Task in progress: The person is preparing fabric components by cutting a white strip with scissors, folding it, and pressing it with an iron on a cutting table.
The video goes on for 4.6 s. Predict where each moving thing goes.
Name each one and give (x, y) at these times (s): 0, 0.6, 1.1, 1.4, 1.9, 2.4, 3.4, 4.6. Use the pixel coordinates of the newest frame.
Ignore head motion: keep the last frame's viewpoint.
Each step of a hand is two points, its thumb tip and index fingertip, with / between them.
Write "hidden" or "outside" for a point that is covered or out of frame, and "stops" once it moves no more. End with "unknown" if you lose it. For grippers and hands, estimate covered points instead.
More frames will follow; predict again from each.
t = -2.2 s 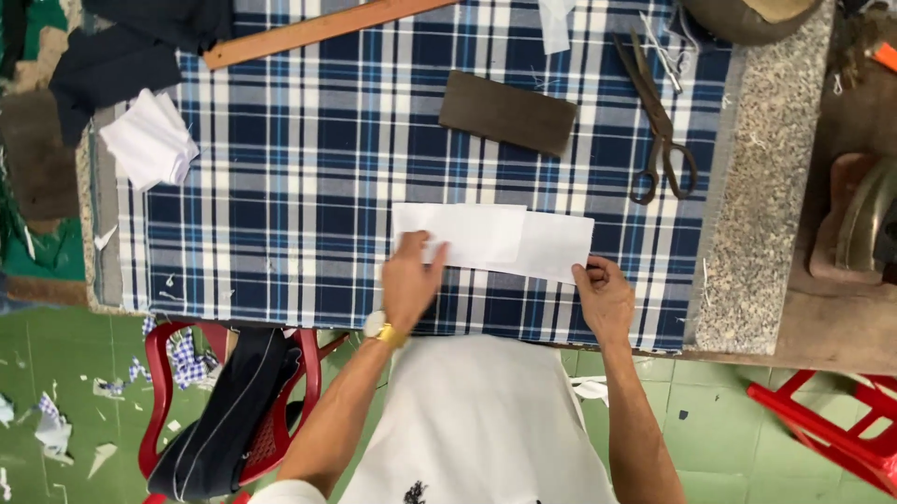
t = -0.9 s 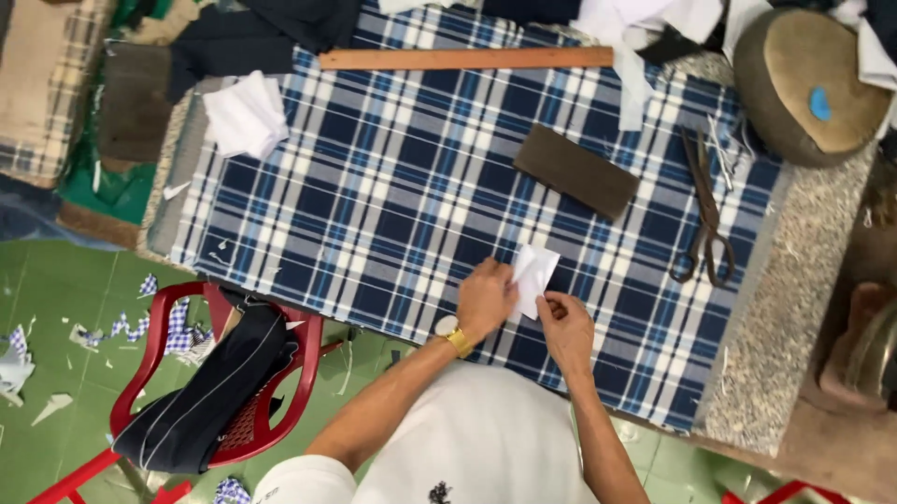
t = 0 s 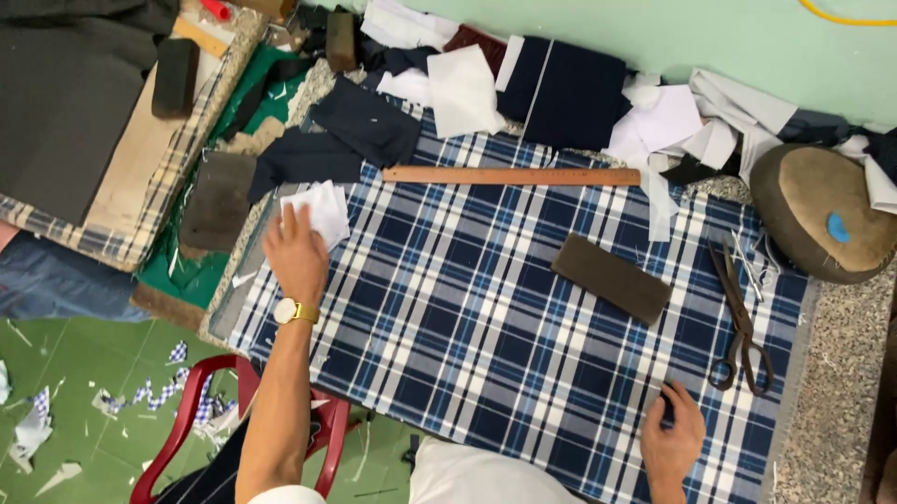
dark rectangular block: (611, 279) (611, 279) (610, 276) (601, 268) (536, 194) stops
round brown pressing cushion: (824, 213) (824, 213) (824, 213) (824, 213) (824, 213) (824, 213) (883, 199) (876, 219)
bundle of navy fabric pieces: hidden hidden hidden hidden hidden hidden (805, 244) (611, 323)
left hand: (312, 240)/(309, 214) (437, 169)/(430, 160) (588, 238)/(593, 203) (597, 284)/(612, 252) (546, 266)/(552, 239) (540, 374)/(532, 346) (783, 238)/(750, 224) (613, 389)/(617, 370)
right hand: (660, 396)/(666, 387) (665, 412)/(682, 411) (665, 414)/(681, 405) (667, 414)/(682, 405) (675, 419)/(686, 408) (774, 374)/(782, 362) (878, 250)/outside (819, 284)/(856, 250)

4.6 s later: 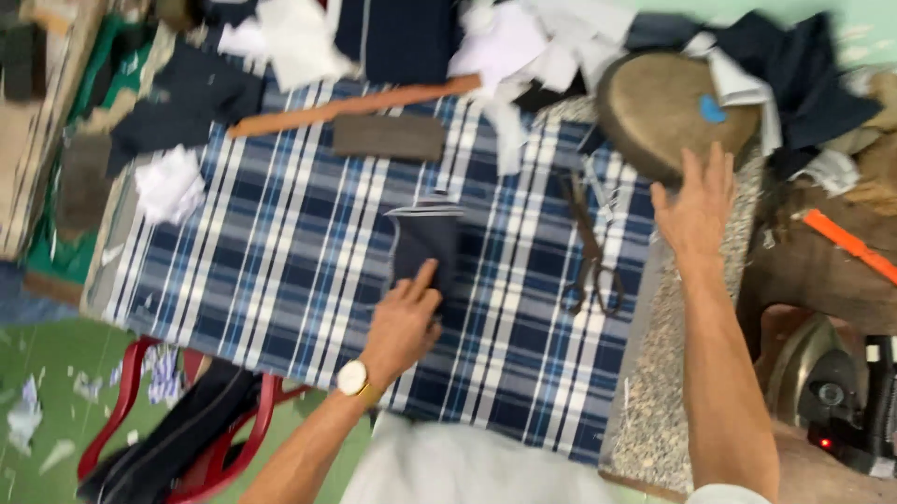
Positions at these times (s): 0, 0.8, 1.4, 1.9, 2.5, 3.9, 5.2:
round brown pressing cushion: (678, 115) (581, 180) stops
bundle of navy fabric pieces: (425, 255) (436, 292) (464, 292) (466, 290) (436, 278) (437, 279) (446, 279)
navy fabric strip with curved end: hidden hidden hidden hidden (448, 264) (429, 281) (432, 276)
left hand: (433, 320)/(431, 301) (391, 288)/(400, 295) (448, 320)/(434, 299) (401, 280)/(403, 291) (336, 283)/(339, 280) (379, 283)/(361, 256) (468, 348)/(469, 335)
right hand: (651, 194)/(680, 154) (436, 307)/(444, 302) (483, 327)/(488, 315) (481, 328)/(483, 317) (442, 289)/(452, 291) (430, 319)/(443, 318) (500, 362)/(514, 360)

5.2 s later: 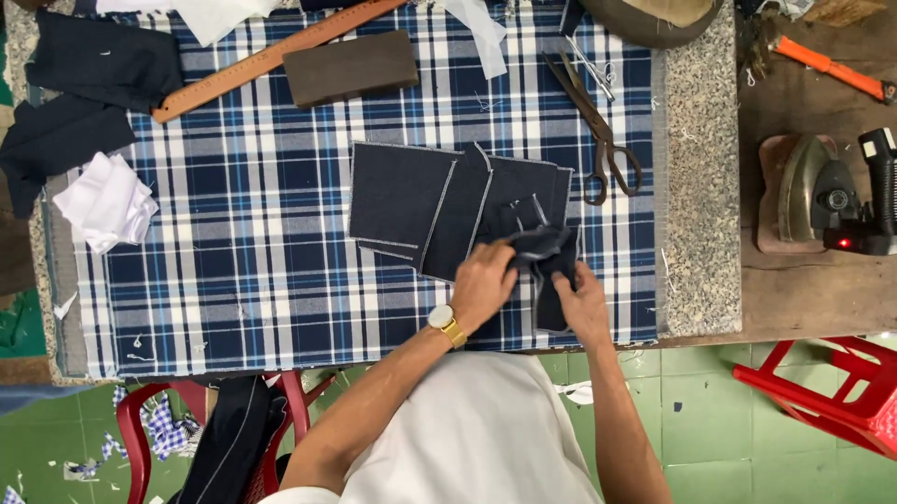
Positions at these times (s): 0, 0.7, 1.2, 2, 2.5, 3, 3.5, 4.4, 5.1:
bundle of navy fabric pieces: (469, 213) (473, 217) (473, 218) (487, 215) (481, 216) (478, 217) (481, 217) stops
navy fabric strip with curved end: (457, 213) (463, 213) (458, 212) (454, 203) (387, 203) (382, 206) (382, 206) (382, 206) (394, 195)
rectangular navy fabric piece: hidden hidden hidden hidden (454, 246) (462, 243) (434, 219) (507, 231) (694, 320)
left hand: (516, 271)/(514, 259) (445, 234)/(435, 220) (517, 282)/(523, 255) (440, 246)/(435, 241) (364, 235)/(354, 228) (449, 246)/(442, 245) (416, 243)/(408, 227) (494, 264)/(496, 243) (374, 220)/(358, 203)
right hand: (553, 273)/(560, 269) (567, 278)/(566, 277) (570, 273)/(566, 297) (612, 271)/(611, 289) (619, 276)/(617, 290) (627, 290)/(629, 278) (611, 264)/(628, 245) (555, 239)/(544, 244) (681, 294)/(684, 307)

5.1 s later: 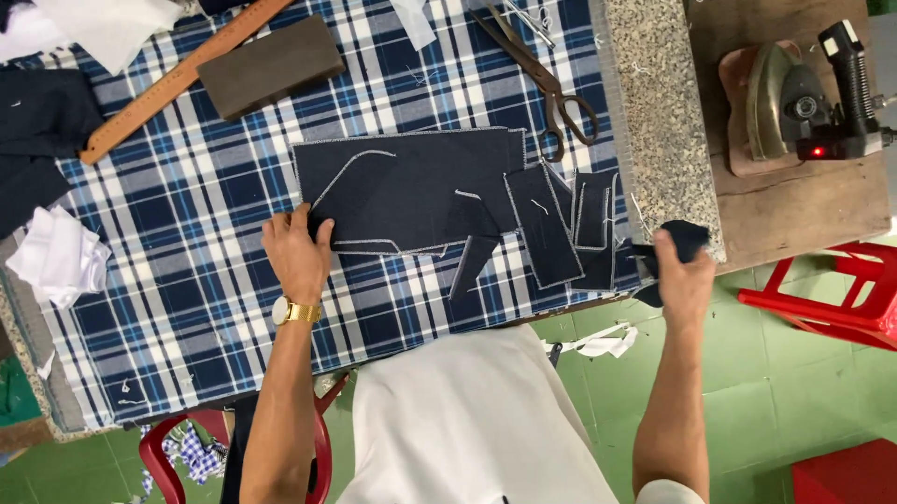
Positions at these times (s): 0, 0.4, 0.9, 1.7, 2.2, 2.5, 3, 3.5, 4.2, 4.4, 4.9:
bundle of navy fabric pieces: (448, 196) (448, 197) (458, 196) (461, 120) (484, 20) (463, 42) stops
navy fabric strip with curved end: (343, 192) (346, 192) (366, 186) (402, 99) (427, 67) (354, 195) (340, 269) (424, 263) (459, 275) (455, 278) (449, 284)
rectangular navy fabric piece: (670, 259) (585, 222) (573, 212) (592, 139) (609, 74) (618, 202) (413, 152) stops
left hand: (328, 222)/(307, 208) (333, 216)/(322, 214) (379, 217)/(362, 197) (415, 85)/(423, 63) (467, 14)/outside (360, 160)/(369, 157) (322, 248)/(343, 245) (431, 263)/(429, 250) (415, 278)/(418, 282) (397, 283)/(387, 279) (362, 272)/(361, 269)
right hand: (653, 235)/(660, 247) (551, 234)/(606, 218) (554, 222)/(591, 204) (499, 100)/(521, 117) (589, 43)/(603, 52) (598, 160)/(614, 171) (451, 158)/(482, 114) (618, 265)/(622, 246) (514, 263)/(522, 259) (503, 234)/(512, 217) (428, 182)/(430, 180)

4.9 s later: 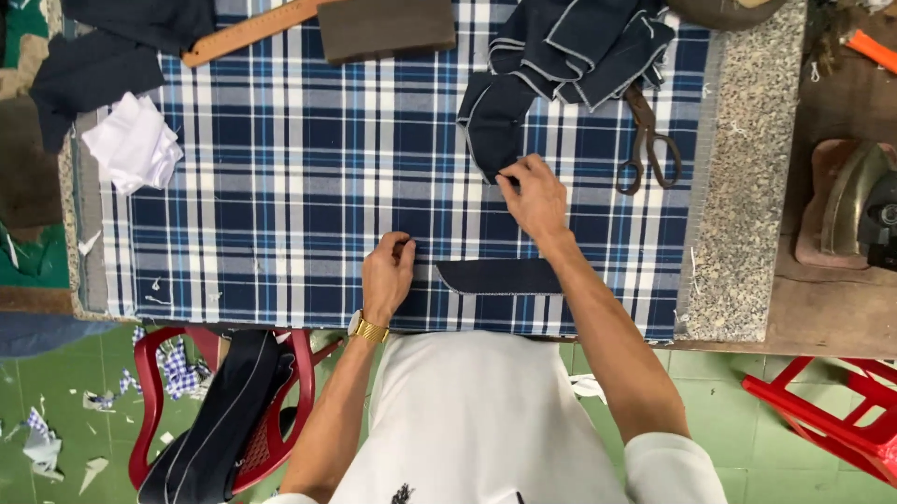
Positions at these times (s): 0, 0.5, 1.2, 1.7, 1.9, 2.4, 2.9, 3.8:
navy fabric strip with curved end: (499, 276) (499, 276) (499, 276) (497, 268) (479, 232) (467, 207) (497, 202) (497, 202)
rectangular navy fabric piece: (496, 137) (507, 213) (485, 231) (370, 246) (410, 269) (425, 278) (466, 267) (505, 288)
left hand: (410, 242)/(409, 239) (443, 210)/(450, 198) (478, 224)/(475, 211) (365, 239)/(365, 232) (407, 261)/(415, 253) (424, 273)/(429, 268) (465, 266)/(464, 255) (441, 240)/(432, 246)
right hand: (501, 175)/(503, 174) (540, 168)/(534, 188) (532, 223)/(527, 199) (503, 261)/(512, 255) (481, 228)/(485, 221) (448, 186)/(442, 180) (513, 217)/(502, 207) (570, 265)/(576, 255)

